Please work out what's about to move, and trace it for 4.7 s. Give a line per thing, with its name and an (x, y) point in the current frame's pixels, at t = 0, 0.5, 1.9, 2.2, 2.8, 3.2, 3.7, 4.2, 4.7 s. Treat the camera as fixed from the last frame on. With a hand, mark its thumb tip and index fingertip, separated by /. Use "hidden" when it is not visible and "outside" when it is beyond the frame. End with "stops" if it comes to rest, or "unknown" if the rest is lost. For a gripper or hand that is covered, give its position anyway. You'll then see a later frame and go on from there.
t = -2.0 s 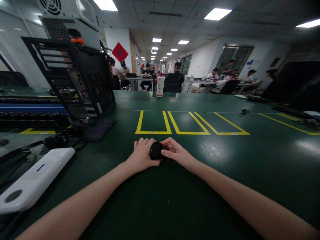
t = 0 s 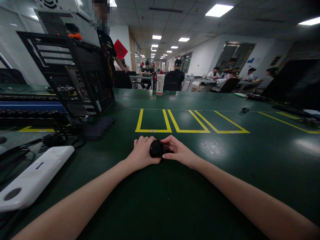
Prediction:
right hand: (164, 158)/(162, 144) (163, 155)/(162, 144) (162, 152)/(159, 143) (162, 149)/(160, 143) (162, 147)/(160, 143) (162, 148)/(161, 144) (162, 152)/(160, 144) (163, 150)/(158, 145) (162, 146)/(159, 142)

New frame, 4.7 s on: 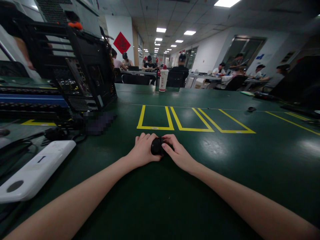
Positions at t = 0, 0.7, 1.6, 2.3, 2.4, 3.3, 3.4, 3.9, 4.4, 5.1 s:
right hand: (164, 144)/(161, 140) (164, 147)/(161, 141) (164, 146)/(162, 141) (164, 150)/(162, 142) stops

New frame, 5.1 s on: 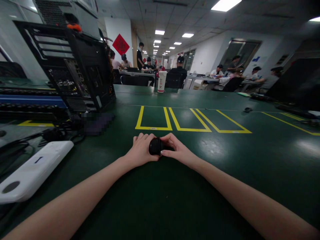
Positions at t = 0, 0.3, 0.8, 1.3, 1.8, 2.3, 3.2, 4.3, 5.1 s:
right hand: (162, 152)/(161, 142) (161, 147)/(159, 140) (162, 146)/(160, 140) (162, 145)/(160, 140) (161, 146)/(161, 141) (162, 147)/(161, 141) (161, 151)/(159, 141) (161, 151)/(160, 140) (162, 155)/(160, 143)

